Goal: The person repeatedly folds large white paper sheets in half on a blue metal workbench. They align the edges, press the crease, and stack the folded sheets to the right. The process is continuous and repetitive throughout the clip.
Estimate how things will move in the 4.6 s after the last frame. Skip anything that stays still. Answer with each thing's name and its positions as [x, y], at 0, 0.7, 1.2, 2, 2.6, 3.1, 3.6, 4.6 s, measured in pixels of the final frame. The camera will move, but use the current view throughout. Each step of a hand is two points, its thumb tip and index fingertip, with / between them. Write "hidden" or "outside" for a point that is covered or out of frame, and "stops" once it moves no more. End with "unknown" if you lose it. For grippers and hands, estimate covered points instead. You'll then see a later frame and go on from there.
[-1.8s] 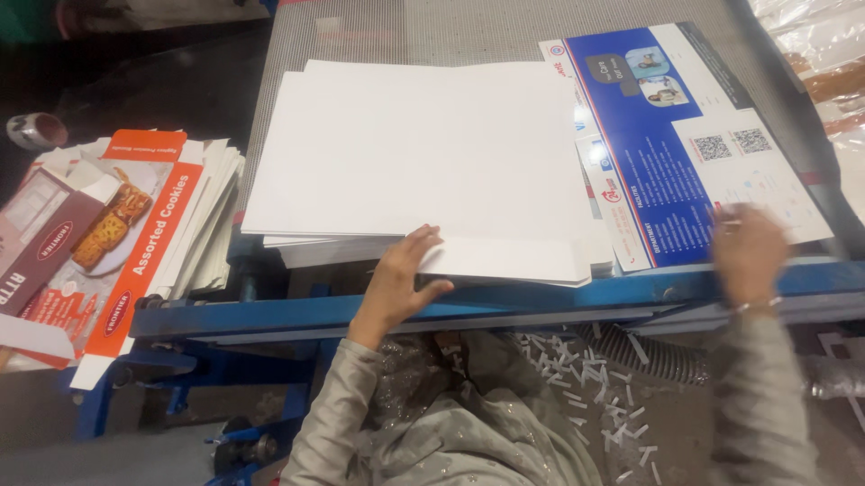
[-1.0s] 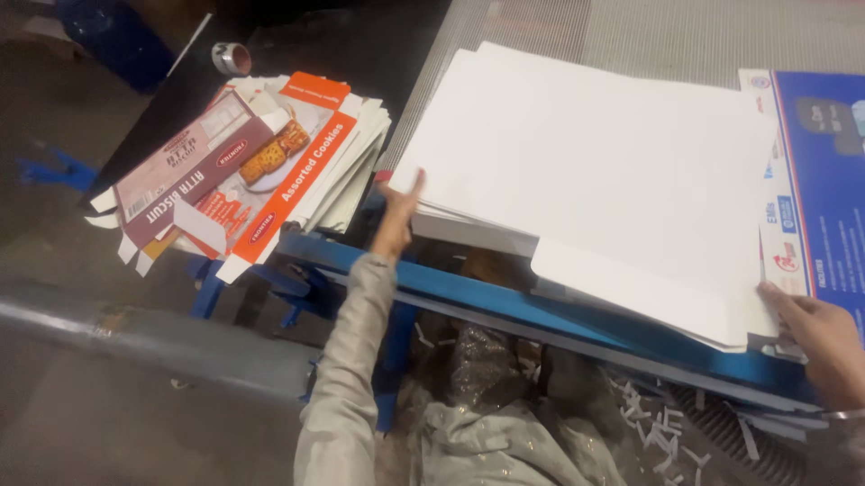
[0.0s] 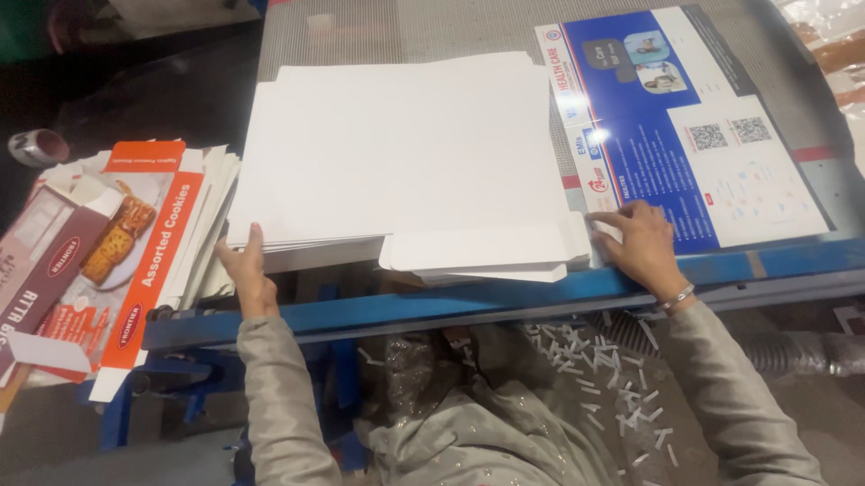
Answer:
left hand: [255, 223]/[225, 227] [463, 299]/[434, 234] [476, 295]/[448, 249] [508, 304]/[505, 243] [421, 325]/[425, 246] [462, 298]/[461, 229] [519, 245]/[516, 241] [524, 247]/[521, 241]
right hand: [597, 235]/[593, 218] [599, 224]/[608, 181] [569, 261]/[557, 247] [544, 278]/[527, 243] [536, 313]/[527, 277] [524, 296]/[516, 254] [535, 245]/[531, 241] [532, 236]/[531, 223]

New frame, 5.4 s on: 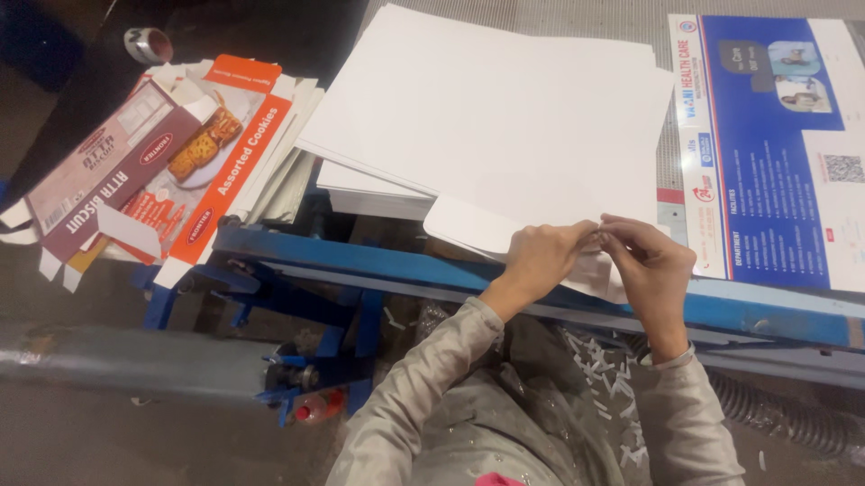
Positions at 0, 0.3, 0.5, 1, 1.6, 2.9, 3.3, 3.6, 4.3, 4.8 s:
left hand: [595, 238]/[593, 228] [592, 240]/[597, 231] [591, 239]/[594, 232] [607, 232]/[597, 230] [617, 220]/[612, 194] [533, 199]/[536, 163] [547, 192]/[543, 156] [561, 182]/[554, 149] [571, 186]/[577, 157] [566, 189]/[579, 160]
right hand: [605, 236]/[607, 224] [604, 233]/[604, 222] [597, 234]/[602, 223] [748, 354]/[758, 331] [631, 218]/[635, 208] [516, 182]/[523, 127] [558, 155]/[575, 104] [656, 169]/[658, 164] [635, 175]/[644, 157] [585, 160]/[595, 121]

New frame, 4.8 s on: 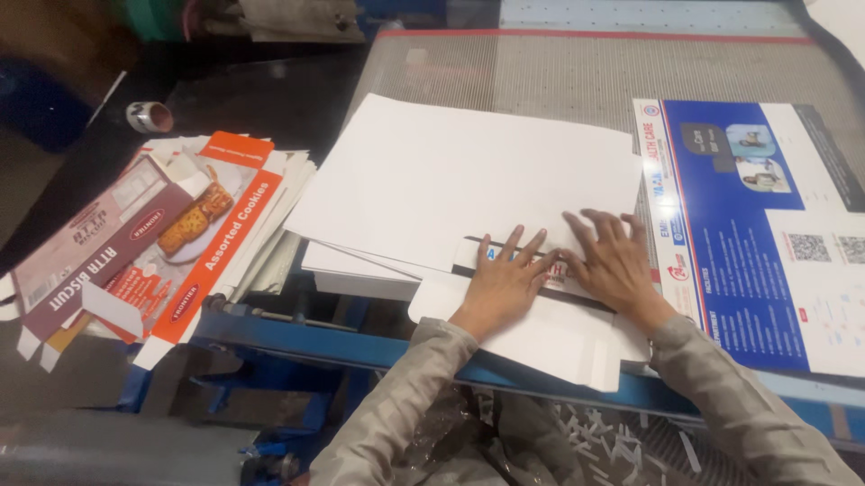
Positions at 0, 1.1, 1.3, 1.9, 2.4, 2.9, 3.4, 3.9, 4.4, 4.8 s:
white sheet with blue printed side: [473, 196] [470, 243] [463, 257] [471, 284] [484, 282] [477, 273] [673, 177] [701, 217] [729, 258] [729, 258]
white sheet with blue printed side: [547, 340] [547, 340] [547, 340] [547, 340] [547, 340] [547, 340] [547, 340] [470, 237] stops
left hand: [546, 275]/[558, 246] [595, 354]/[577, 331] [589, 378]/[572, 347] [565, 422]/[550, 414] [547, 419]/[533, 403] [541, 417]/[518, 421] [471, 428]/[466, 318] [509, 347]/[487, 328] [511, 364]/[487, 339] [514, 374]/[490, 346]
right hand: [563, 246]/[572, 209] [593, 339]/[599, 329] [585, 350]/[586, 344] [557, 396]/[560, 391] [541, 399]/[548, 390] [538, 420]/[541, 416] [798, 338]/[790, 324] unknown

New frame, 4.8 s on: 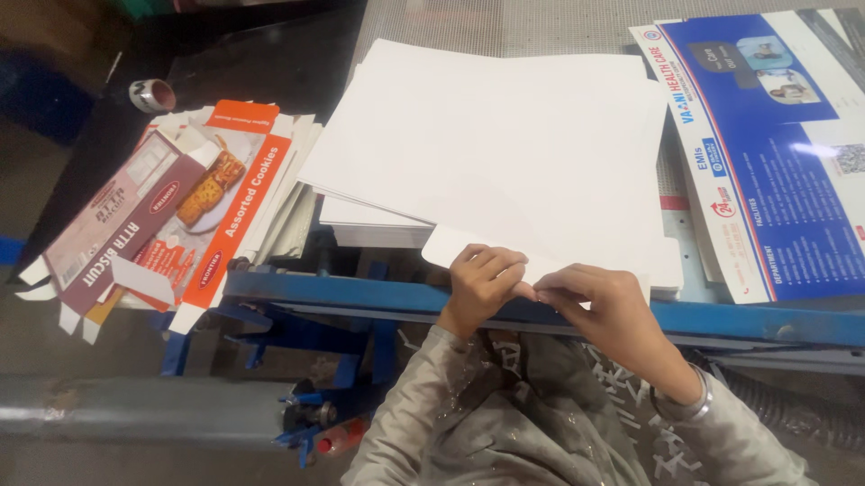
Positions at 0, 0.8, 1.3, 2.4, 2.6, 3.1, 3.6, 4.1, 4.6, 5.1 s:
left hand: [545, 294]/[518, 270] [535, 282]/[520, 265] [463, 211]/[533, 212] [470, 219]/[538, 216] [470, 217]/[538, 214] [485, 232]/[536, 210] [468, 222]/[530, 205] [464, 220]/[536, 211] [549, 286]/[543, 233] [561, 302]/[547, 243]
right hand: [547, 295]/[541, 286] [577, 338]/[596, 347] [537, 260]/[538, 248] [513, 268]/[517, 261] [532, 239]/[533, 229] [530, 228]/[532, 228] [506, 269]/[506, 272] [516, 239]/[519, 239] [599, 305]/[594, 263] [618, 308]/[609, 270]

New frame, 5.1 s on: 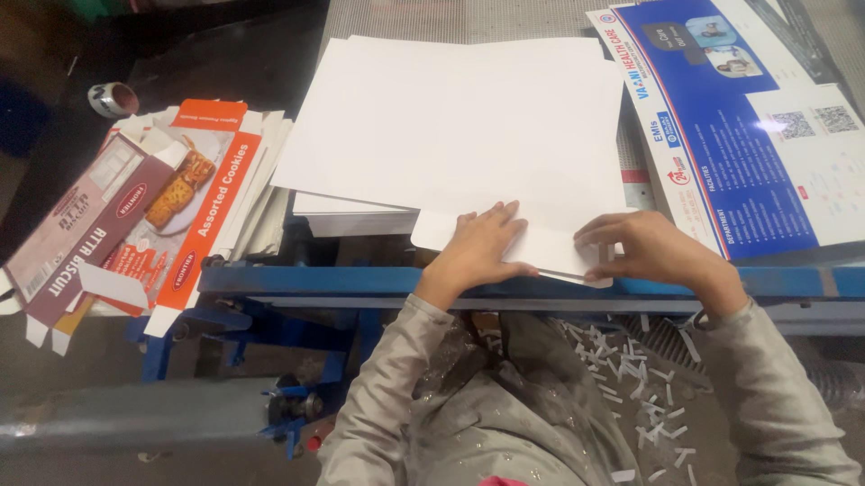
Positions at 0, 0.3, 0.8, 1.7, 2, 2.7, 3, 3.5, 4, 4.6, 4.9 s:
white sheet with blue printed side: [457, 135] [457, 136] [452, 134] [461, 127] [461, 123] [464, 127] [462, 119] stops
left hand: [536, 278]/[521, 223] [536, 273]/[520, 230] [579, 226]/[579, 219] [565, 228]/[587, 209] [564, 230]/[588, 214] [581, 231]/[588, 210] [587, 242]/[582, 217] [582, 238]/[581, 217] [578, 220]/[576, 213] stops
right hand: [588, 279]/[579, 244] [596, 253]/[584, 237] [656, 223]/[646, 235] [595, 215]/[598, 206] [598, 217]/[599, 209] [597, 228]/[598, 219] [598, 228]/[598, 224] [602, 233]/[603, 225] [588, 214]/[591, 201] [590, 214]/[587, 205] [581, 212]/[583, 204]

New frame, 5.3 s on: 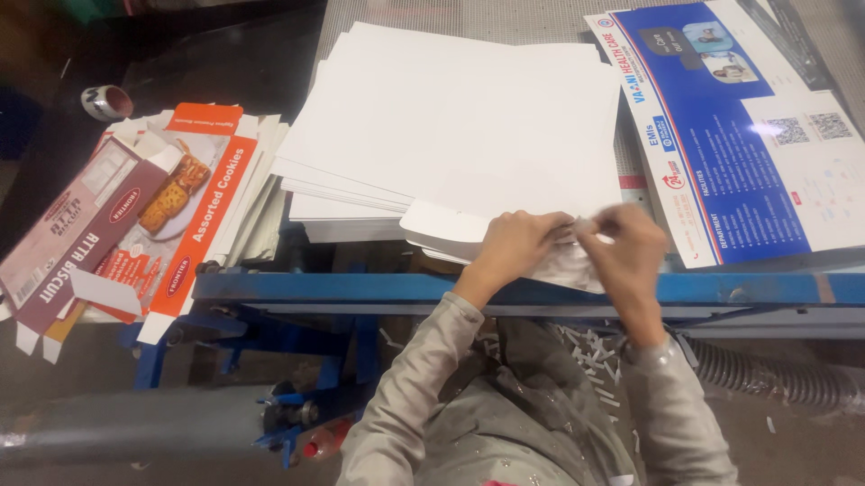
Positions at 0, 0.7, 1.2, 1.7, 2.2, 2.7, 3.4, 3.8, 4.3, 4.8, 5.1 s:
white sheet with blue printed side: [459, 128] [461, 128] [456, 127] [457, 120] [453, 128] [448, 126] [464, 125] [461, 133] [529, 158] [765, 110] [767, 142]
left hand: [566, 230]/[567, 220] [591, 203]/[584, 204] [486, 193]/[463, 183] [498, 180]/[502, 156] [500, 197]/[498, 166] [548, 195]/[555, 162] [560, 224]/[548, 224] [553, 239]/[552, 226] [459, 165]/[446, 154] [659, 194]/[645, 196] [701, 168]/[671, 185]
right hand: [590, 229]/[601, 225] [596, 227]/[601, 220] [604, 214]/[610, 210] [621, 210]/[616, 203] [492, 210]/[485, 158] [541, 154]/[549, 115] [562, 232]/[577, 228] [571, 241]/[570, 237] [689, 215]/[694, 228] outside outside

